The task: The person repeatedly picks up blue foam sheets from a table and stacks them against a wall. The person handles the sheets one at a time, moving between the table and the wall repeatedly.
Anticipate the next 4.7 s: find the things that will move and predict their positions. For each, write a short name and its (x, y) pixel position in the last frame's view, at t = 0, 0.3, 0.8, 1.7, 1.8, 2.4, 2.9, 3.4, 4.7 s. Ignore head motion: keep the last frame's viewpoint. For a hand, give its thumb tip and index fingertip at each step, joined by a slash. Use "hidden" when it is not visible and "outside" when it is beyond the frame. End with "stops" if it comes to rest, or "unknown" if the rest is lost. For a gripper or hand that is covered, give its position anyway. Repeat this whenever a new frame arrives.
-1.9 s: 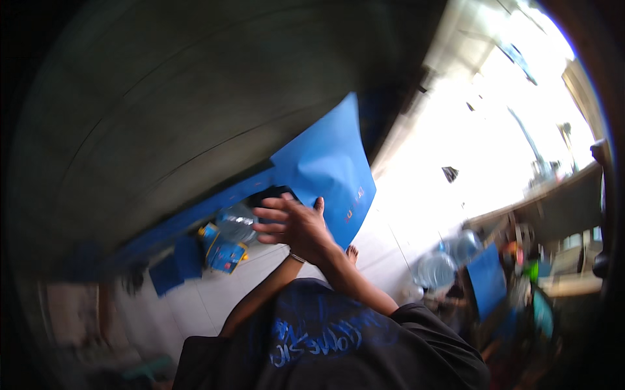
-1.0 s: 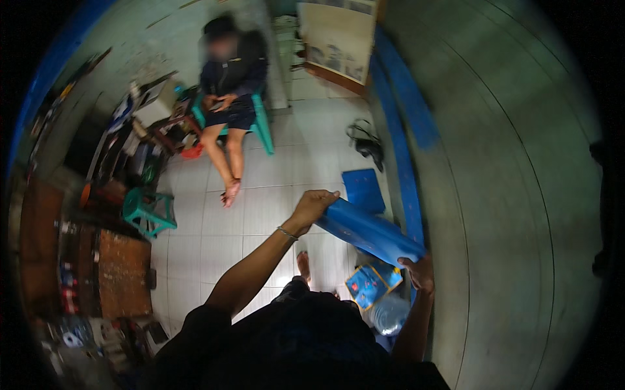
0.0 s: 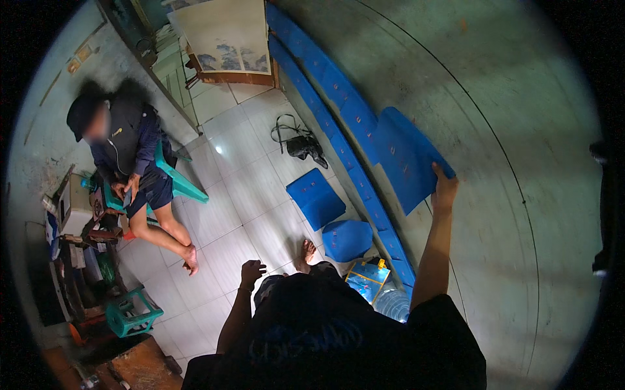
blue printed foam sheet: (408, 161) (389, 183) (399, 179) (394, 172) stops
left hand: (259, 261)/(261, 262) (255, 263)/(256, 264) (258, 266)/(259, 268) (260, 260)/(256, 257) (260, 262)/(255, 257) (366, 350)/(362, 348) (390, 345)/(390, 343) outside outside
right hand: (435, 165)/(437, 162) (415, 187)/(415, 185) (411, 197)/(412, 197) (339, 307)/(340, 308) (338, 312)/(337, 311) outside (324, 387)/(324, 385) outside outside

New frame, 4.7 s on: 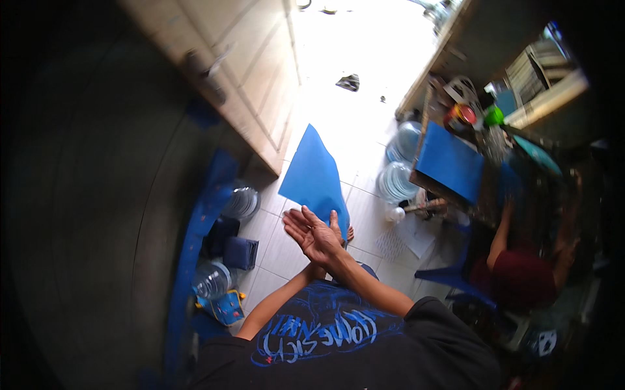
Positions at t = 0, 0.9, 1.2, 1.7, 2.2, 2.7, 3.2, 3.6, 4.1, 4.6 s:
blue printed foam sheet: (316, 180) outside outside outside (139, 375) outside outside (143, 380) (142, 370) (143, 369)
left hand: (337, 230)/(337, 225) (182, 386)/(191, 388) (214, 384)/(218, 381) (280, 377)/(286, 376) outside outside outside/(231, 387) (240, 387)/(243, 386) outside/(233, 388) (249, 383)/(245, 385)
right hand: (312, 209)/(299, 211) (170, 357)/(170, 356) (158, 376)/(157, 370) (119, 369)/(120, 366) (140, 352)/(141, 348) (111, 371)/(111, 370) (110, 368)/(110, 366) (144, 354)/(142, 350) (146, 347)/(143, 343) (198, 337)/(200, 335)

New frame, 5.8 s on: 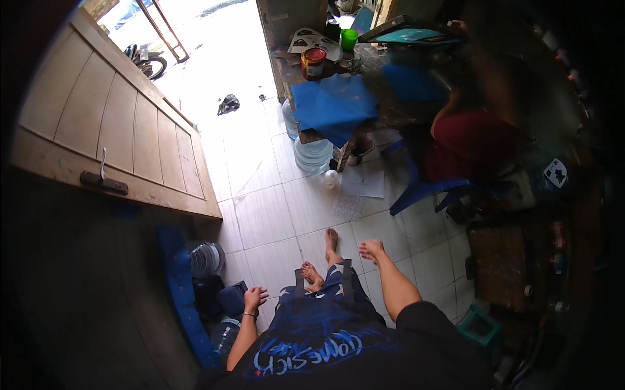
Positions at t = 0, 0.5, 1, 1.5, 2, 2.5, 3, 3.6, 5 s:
blue printed foam sheet: (335, 110) (335, 110) (263, 194) (210, 328) (262, 387) outside outside outside outside
left hand: (258, 286)/(261, 287) (288, 322)/(287, 323) (292, 205)/(271, 202) (227, 375)/(219, 368) outside outside (324, 384)/(328, 379) outside outside
right hand: (362, 242)/(360, 244) (341, 152)/(342, 156) (236, 206)/(233, 213) (204, 299)/(204, 298) outside outside outside outside (266, 355)/(261, 352)

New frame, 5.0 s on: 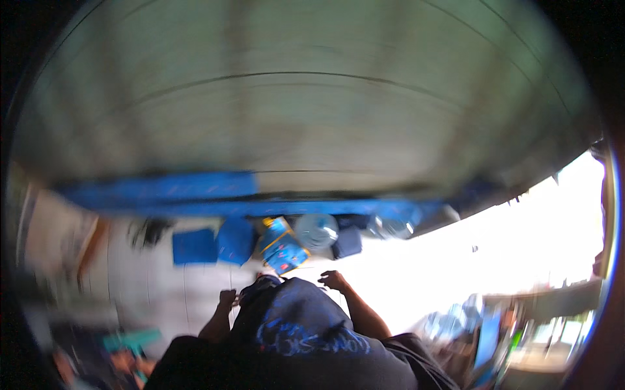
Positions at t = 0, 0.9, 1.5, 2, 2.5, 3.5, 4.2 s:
blue printed foam sheet: hidden (512, 350) (512, 350) (512, 333) (512, 287) (373, 278) (315, 225)
left hand: (234, 290)/(236, 293) (379, 281)/(375, 282) (418, 279)/(415, 279) (432, 317)/(427, 312) (467, 307)/(459, 302) (315, 264)/(317, 260) (259, 237)/(257, 240)
right hand: (320, 284)/(320, 277) (371, 344)/(368, 343) (447, 350)/(441, 350) (469, 337)/(468, 337) (479, 293)/(476, 291) (377, 276)/(379, 273) (306, 244)/(302, 233)

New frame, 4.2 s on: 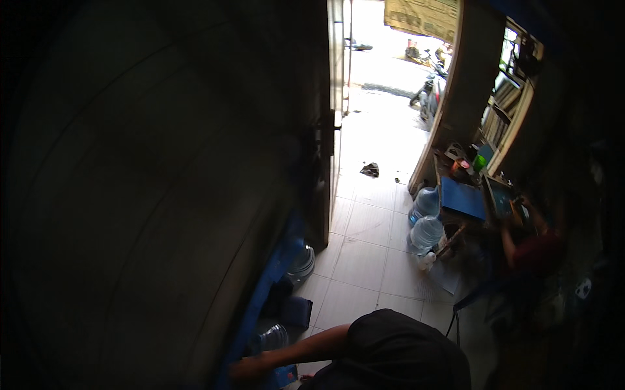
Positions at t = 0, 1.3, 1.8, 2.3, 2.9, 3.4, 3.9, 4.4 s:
blue printed foam sheet: (230, 370) (182, 382) (187, 370) stops
blue printed foam sheet: hidden hidden hidden (464, 203) (464, 203) (464, 203) (464, 203) (420, 202)
left hand: outside outside outside outside (339, 291)/(338, 293) (337, 277)/(336, 281) (374, 270)/(370, 273) (442, 220)/(426, 214)
right hand: (242, 388)/(232, 385) (196, 341)/(195, 339) (203, 335)/(202, 333) (350, 337)/(353, 339) (411, 347)/(408, 348) (442, 279)/(441, 280) (453, 240)/(452, 243) (428, 190)/(423, 193)

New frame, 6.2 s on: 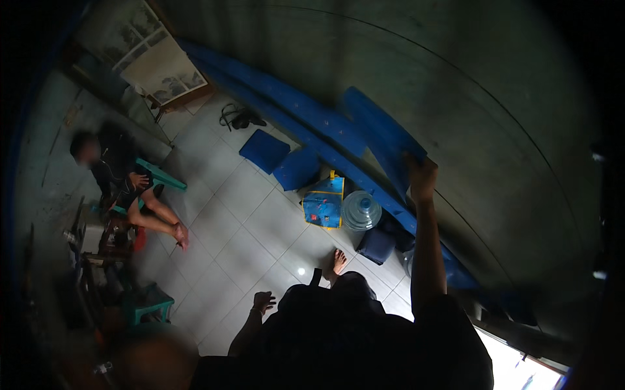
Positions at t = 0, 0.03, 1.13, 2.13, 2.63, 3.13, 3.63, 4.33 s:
blue printed foam sheet: (385, 138) (385, 136) (383, 158) (379, 173) stops
blue printed foam sheet: hidden hidden hidden outside outside outside outside (325, 330)
left hand: (271, 292)/(271, 294) (273, 290)/(273, 291) (279, 274)/(279, 273) (338, 246)/(336, 245) (369, 315)/(366, 311) (351, 317)/(350, 313) (399, 375)/(400, 365) (293, 270)/(297, 258)
right hand: (406, 156)/(411, 161) (405, 155)/(409, 158) (395, 176)/(397, 180) (319, 359)/(317, 357) outside outside outside (361, 319)/(358, 318)

